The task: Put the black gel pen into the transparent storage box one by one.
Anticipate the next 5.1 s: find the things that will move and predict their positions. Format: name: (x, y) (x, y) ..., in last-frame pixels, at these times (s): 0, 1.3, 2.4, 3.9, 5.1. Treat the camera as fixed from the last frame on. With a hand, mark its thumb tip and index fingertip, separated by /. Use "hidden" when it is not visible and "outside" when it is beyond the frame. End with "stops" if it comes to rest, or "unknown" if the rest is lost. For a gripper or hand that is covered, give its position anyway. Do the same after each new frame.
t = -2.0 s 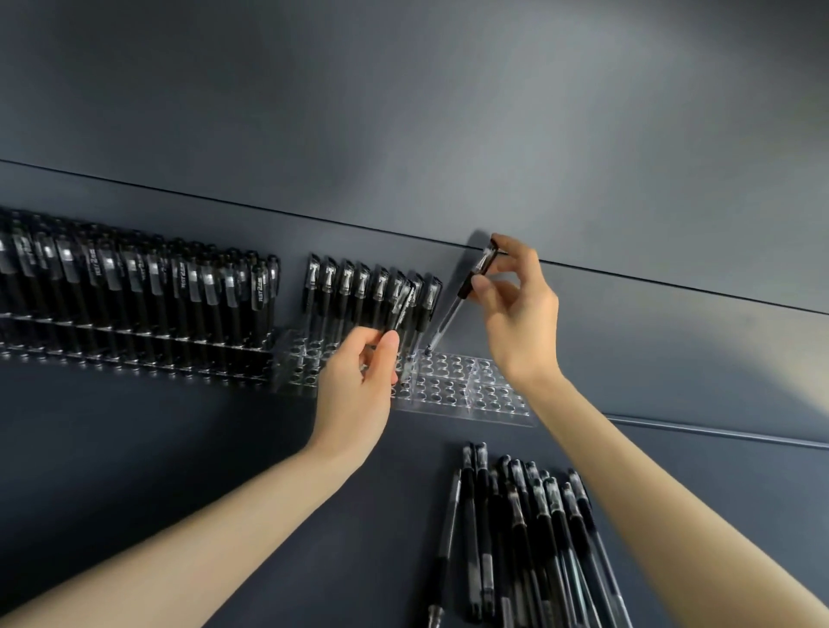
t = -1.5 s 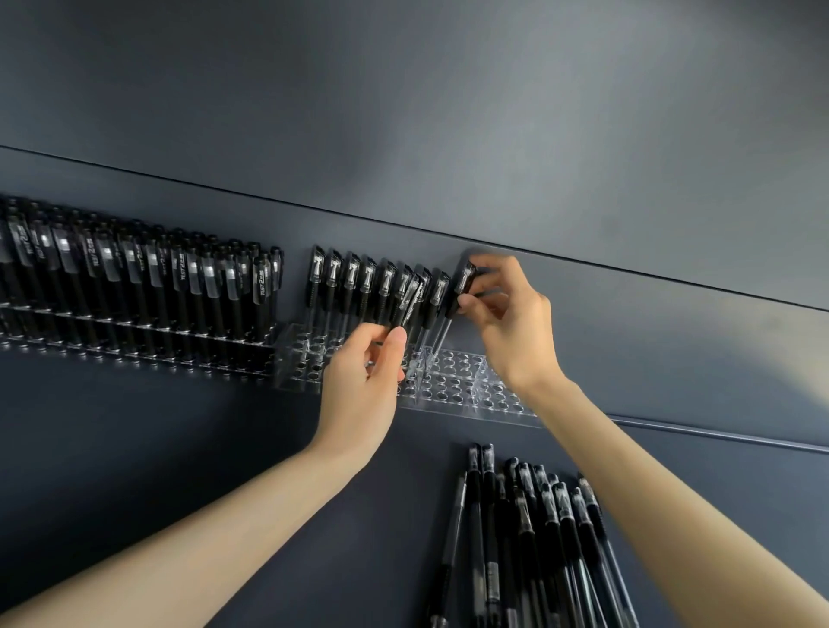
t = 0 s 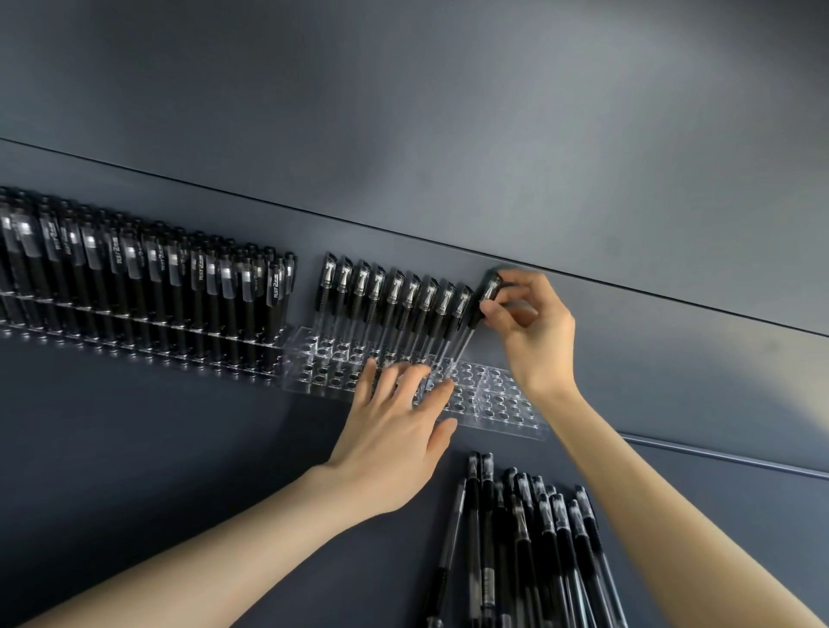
black gel pen: (447, 557) (432, 585) (466, 495) (469, 432) (489, 330)
black gel pen: hidden (465, 536) (471, 499) (438, 384) (414, 373)
left hand: (443, 422)/(430, 399) (502, 520)/(460, 459) (503, 466)/(509, 450) (465, 406)/(470, 426) (421, 385)/(438, 397)
right hand: (484, 300)/(495, 278) (493, 486)/(480, 452) (510, 447)/(510, 428) (522, 445)/(510, 424) (496, 305)/(504, 277)

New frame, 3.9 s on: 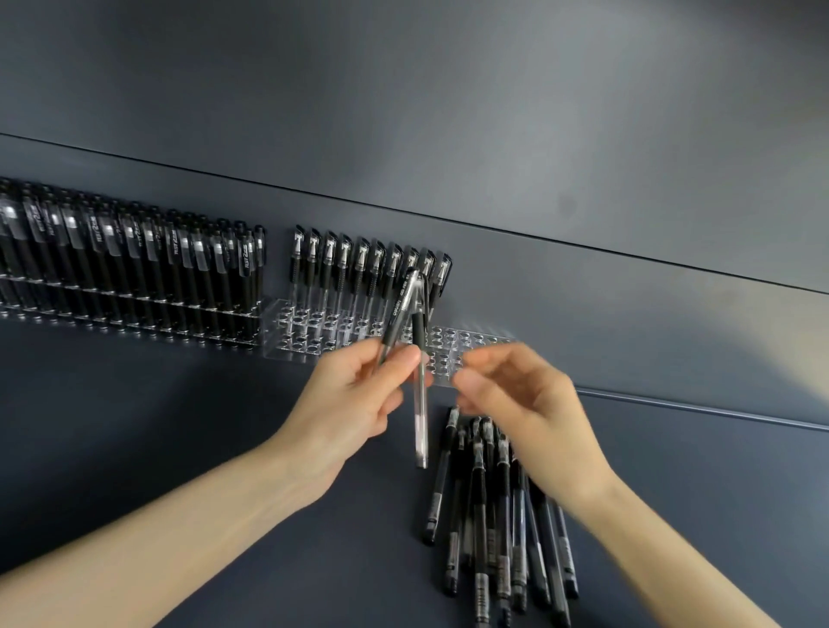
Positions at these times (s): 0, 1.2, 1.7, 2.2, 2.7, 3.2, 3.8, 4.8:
black gel pen: (421, 375) (452, 292) (443, 303) stops
black gel pen: (392, 334) (376, 330) (381, 337) (419, 358) (486, 273) (468, 287) (460, 304) (460, 304)
left hand: (415, 351)/(423, 372) (380, 338)/(398, 349) (386, 343)/(402, 356) (414, 365)/(437, 380) (431, 364)/(429, 330) (423, 376)/(417, 356) (440, 370)/(429, 338) (447, 461)/(412, 468)
right hand: (462, 380)/(457, 366) (459, 268)/(465, 240) (459, 282)/(460, 260) (426, 332)/(428, 301) (502, 239)/(522, 216) (473, 258)/(483, 233) (484, 292)/(482, 265) (462, 433)/(463, 407)

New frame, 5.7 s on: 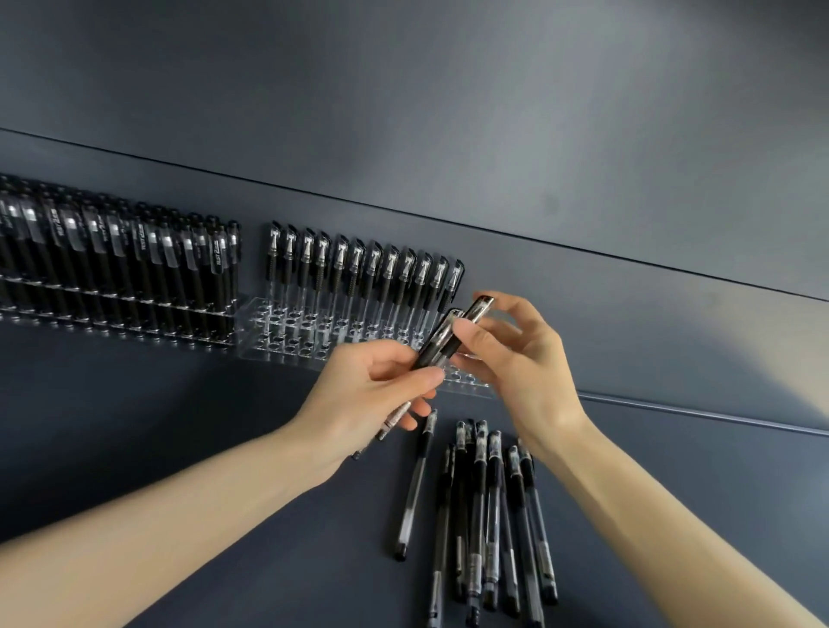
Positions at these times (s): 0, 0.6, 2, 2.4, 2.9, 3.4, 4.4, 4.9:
black gel pen: (434, 363) (460, 314) stops
black gel pen: (411, 379) (434, 330) (416, 313) (433, 324) (500, 294) (490, 288) (471, 313) (471, 313)
black gel pen: (416, 483) (416, 483) (416, 483) (416, 483) (416, 483) (416, 483) (416, 483) (422, 509)
left hand: (436, 373)/(437, 377) (457, 328)/(453, 333) (415, 323)/(419, 315) (428, 332)/(437, 337) (441, 354)/(443, 341) (442, 384)/(440, 358) (474, 413)/(450, 375) (461, 485)/(424, 438)
right hand: (459, 323)/(468, 297) (478, 277)/(493, 258) (476, 287)/(476, 262) (482, 282)/(482, 272) (518, 264)/(536, 235) (507, 263)/(519, 237) (508, 325)/(504, 315) (488, 467)/(471, 418)

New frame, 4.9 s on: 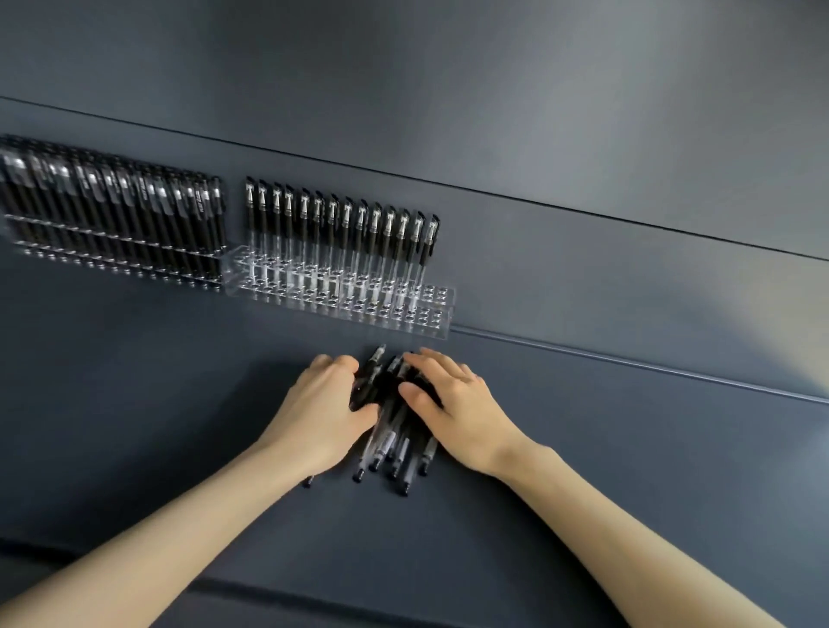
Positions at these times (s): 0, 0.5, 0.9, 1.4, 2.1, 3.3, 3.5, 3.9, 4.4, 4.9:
black gel pen: (376, 421) (364, 362) (404, 291) (454, 232) (432, 265) stops
black gel pen: (347, 412) (346, 373) (357, 326) (362, 255) (377, 267) (459, 233) (462, 239) (448, 265) stops
left hand: (378, 393)/(358, 358) (379, 342)/(390, 362) (391, 305)/(404, 323) (375, 248)/(372, 272) (379, 271)/(371, 293) (390, 316)/(393, 304) (390, 316)/(392, 304) (389, 318)/(390, 308) (413, 362)/(398, 330) (390, 394)/(365, 388)
right hand: (404, 381)/(402, 345) (406, 352)/(405, 325) (423, 268)/(426, 259) (469, 210)/(484, 180) (449, 248)/(448, 223) (473, 207)/(484, 186) (471, 212)/(483, 192) (458, 248)/(462, 224) (434, 319)/(433, 311) (397, 373)/(411, 349)

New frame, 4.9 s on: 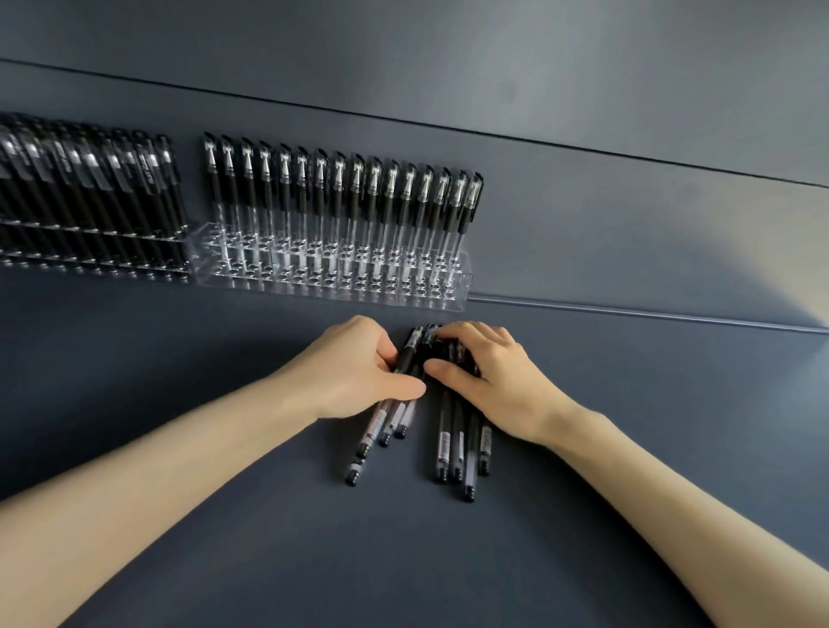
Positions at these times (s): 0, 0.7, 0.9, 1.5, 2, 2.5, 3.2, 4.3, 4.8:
black gel pen: (386, 401) (383, 399) (372, 389) (296, 307) (203, 187) (204, 171) (210, 200) stops
black gel pen: (382, 417) (380, 395) (368, 386) (286, 281) (138, 201) (149, 209) (164, 212) (224, 159) (223, 184)
left hand: (425, 383)/(391, 378) (430, 394)/(380, 393) (421, 376)/(380, 389) (301, 261)/(324, 273) (127, 185)/(153, 210) (115, 197)/(147, 203) (133, 209)/(155, 229) (178, 277)/(199, 252) (189, 289)/(200, 258)
right hand: (428, 358)/(433, 327) (424, 366)/(428, 336) (424, 363)/(427, 335) (331, 232)/(340, 218) (204, 138)/(209, 86) (197, 130)/(203, 92) (183, 154)/(190, 141) (221, 127)/(217, 72) (213, 152)/(214, 113)

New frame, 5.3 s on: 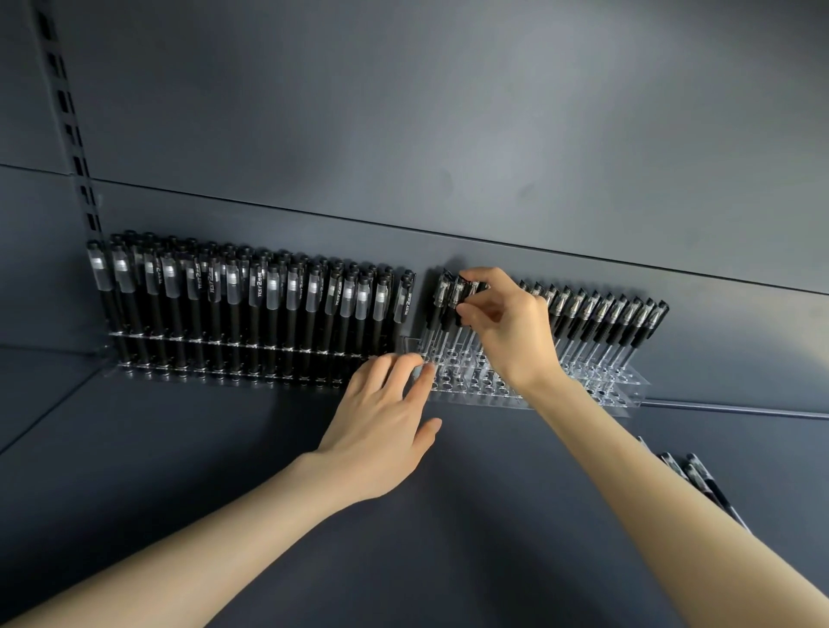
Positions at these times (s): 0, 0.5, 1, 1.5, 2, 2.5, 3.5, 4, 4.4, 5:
black gel pen: hidden hidden hidden (684, 512) (707, 477) (625, 384) (472, 314) (473, 320) (482, 313) (482, 313)
black gel pen: hidden hidden hidden (668, 503) (682, 477) (580, 405) (442, 326) (429, 328) (473, 345) (522, 295)
left hand: (435, 414)/(414, 377) (447, 405)/(441, 379) (651, 485)/(622, 472) (711, 507)/(644, 474) (701, 478)/(689, 504) (590, 420)/(591, 431) (438, 333)/(449, 354) (425, 333)/(440, 349) (465, 361)/(483, 372) (479, 394)/(460, 368)
right hand: (461, 302)/(459, 275) (484, 306)/(482, 289) (643, 425)/(639, 432) (684, 483)/(660, 463) (704, 468)/(678, 434) (620, 358)/(627, 329) (482, 287)/(488, 258) (476, 298)/(477, 275) (483, 317)/(489, 295) (534, 266)/(561, 240)

